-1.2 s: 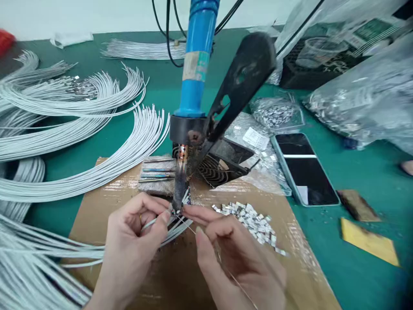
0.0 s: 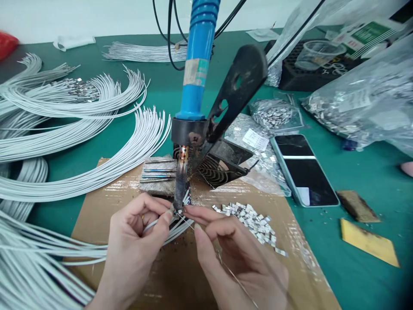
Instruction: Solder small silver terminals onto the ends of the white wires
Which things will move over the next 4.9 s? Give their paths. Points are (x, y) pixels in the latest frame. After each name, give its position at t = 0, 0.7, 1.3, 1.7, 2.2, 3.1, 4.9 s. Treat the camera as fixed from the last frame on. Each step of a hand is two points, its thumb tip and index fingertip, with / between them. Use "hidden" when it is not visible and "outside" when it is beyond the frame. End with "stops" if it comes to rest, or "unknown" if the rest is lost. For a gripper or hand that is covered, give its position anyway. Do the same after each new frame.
thin solder wire: (227, 269) (228, 269) (226, 268) (226, 267) (225, 265) (224, 265) (323, 265)
right hand: (197, 225)/(201, 248) (196, 224)/(199, 246) (194, 224)/(198, 244) (196, 223)/(199, 243) (194, 223)/(198, 242) (193, 224)/(194, 242) (370, 257)/(292, 237)

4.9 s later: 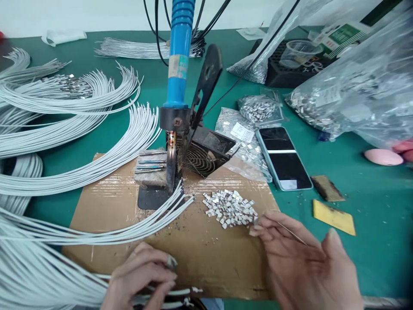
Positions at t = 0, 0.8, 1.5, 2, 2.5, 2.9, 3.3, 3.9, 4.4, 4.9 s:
thin solder wire: (292, 233) (273, 272) (270, 261) (271, 265) (283, 269) (225, 261) (224, 264) (224, 257) (237, 272) (219, 262)
white wire: hidden hidden (159, 252) (160, 250) (158, 248) (157, 247) (159, 249) (161, 254) (163, 258) (163, 263)
small silver terminal: hidden hidden (231, 220) (228, 221) (230, 223) (185, 234) (184, 237) (191, 254) (194, 261) (190, 251)
right hand: (325, 221)/(269, 214) (232, 223)/(231, 222) (235, 217)/(233, 222) (232, 219)/(231, 220) (230, 223)/(228, 224) (188, 238)/(181, 239) (185, 238)/(179, 237) (188, 240)/(183, 248) (188, 256)/(186, 261) (185, 250)/(187, 259)

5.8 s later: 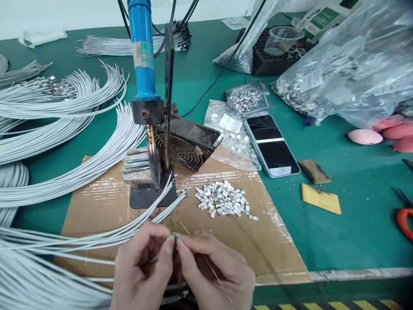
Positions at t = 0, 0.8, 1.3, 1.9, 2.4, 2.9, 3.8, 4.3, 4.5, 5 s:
thin solder wire: (208, 263) (227, 246) (226, 251) (222, 256) (233, 242) (225, 248) (223, 247) (209, 238) (201, 235) (194, 229)
white wire: (153, 260) (152, 245) (152, 245) (153, 245) (152, 243) (152, 242) (151, 237) (140, 223) (135, 218) (133, 211)
small silver terminal: (177, 241) (184, 233) (182, 236) (180, 234) (189, 225) (179, 229) (177, 227) (169, 210) (163, 204) (160, 194)
left hand: (177, 234)/(171, 251) (175, 232)/(172, 239) (178, 232)/(173, 240) (176, 232)/(174, 240) (178, 230)/(172, 237) (178, 234)/(173, 241) (176, 231)/(172, 236) (164, 213)/(157, 220) (158, 206)/(152, 214) (156, 197)/(152, 204)
right hand: (176, 241)/(169, 244) (181, 227)/(181, 233) (181, 230)/(177, 234) (180, 231)/(168, 224) (188, 217)/(185, 222) (181, 224)/(177, 226) (181, 223)/(175, 221) (199, 210)/(191, 216) (189, 207)/(191, 230) (178, 205)/(180, 222)

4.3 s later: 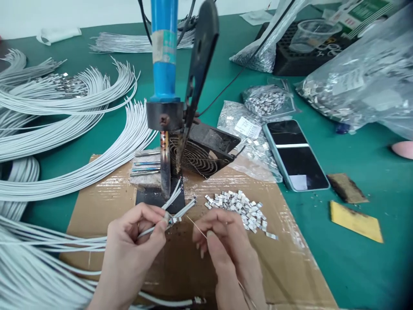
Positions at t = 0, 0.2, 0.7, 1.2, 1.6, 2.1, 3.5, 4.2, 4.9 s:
thin solder wire: (223, 258) (214, 254) (207, 247) stops
white wire: (146, 232) (140, 227) (138, 219) stops
small silver terminal: (177, 220) (172, 213) (169, 203) stops
left hand: (172, 223)/(164, 230) (166, 215)/(159, 223) (164, 205)/(160, 213) (165, 202)/(158, 208) (165, 203)/(158, 209) (165, 202)/(158, 209) (161, 201)/(159, 209) stops
right hand: (211, 223)/(201, 229) (200, 220)/(202, 247) (188, 217)/(190, 238) (187, 213)/(189, 232) (188, 213)/(189, 234) (187, 213)/(187, 234) stops

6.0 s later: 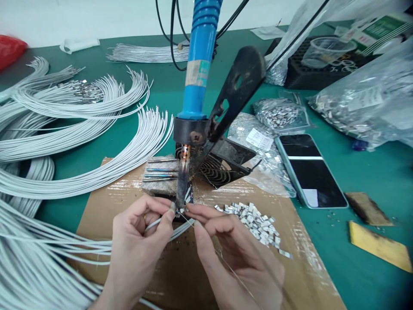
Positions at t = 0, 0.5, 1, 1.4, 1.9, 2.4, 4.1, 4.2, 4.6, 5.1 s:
thin solder wire: (222, 257) (222, 257) (222, 257) (222, 257) (222, 258) (222, 258) (316, 255) (336, 271) outside (290, 302)
white wire: (152, 225) (151, 225) (152, 225) (152, 225) (153, 225) (152, 225) hidden outside stops
white wire: hidden hidden hidden hidden hidden hidden hidden hidden (134, 243) outside
small silver terminal: (182, 211) (182, 211) (182, 211) (183, 211) (182, 212) (182, 213) hidden outside outside hidden
right hand: (197, 221)/(199, 241) (195, 221)/(199, 241) (196, 219)/(198, 240) (196, 220)/(198, 241) (194, 220)/(198, 240) (193, 220)/(197, 237) (361, 246)/(284, 227) (383, 261)/(298, 244) (299, 249)/(262, 246) (234, 241)/(236, 244)

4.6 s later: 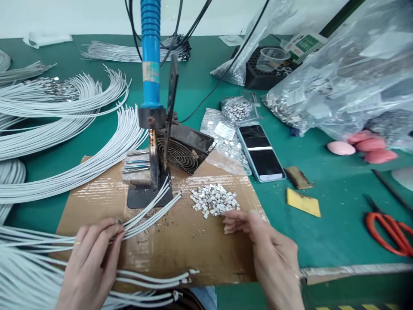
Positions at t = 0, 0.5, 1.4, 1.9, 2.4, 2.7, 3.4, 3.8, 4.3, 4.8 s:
thin solder wire: (274, 251) (244, 251) (213, 249) (222, 255) (232, 264) (209, 262) (229, 254) (211, 258) (213, 260) (214, 251)
white wire: (119, 231) (166, 273) (153, 251) (158, 258) (162, 263) (159, 262) (157, 256) (156, 253) (157, 255) (150, 249)
small silver terminal: hidden (204, 214) (178, 240) (184, 248) (191, 253) (182, 242) (192, 241) (182, 234) (181, 237) (176, 240)
left hand: (117, 235)/(123, 231) (190, 261)/(187, 282) (180, 233)/(175, 256) (184, 244)/(175, 261) (178, 249)/(183, 264) (181, 233)/(176, 252) (176, 238)/(173, 251) (175, 234)/(172, 246) (178, 238)/(173, 250) (168, 227)/(163, 239)
right hand: (247, 209)/(225, 215) (206, 215)/(208, 218) (177, 238)/(170, 238) (178, 246)/(178, 247) (188, 246)/(181, 255) (187, 246)/(177, 241) (191, 233)/(181, 240) (190, 239)/(172, 225) (191, 240)/(175, 237) (175, 231)/(168, 231)

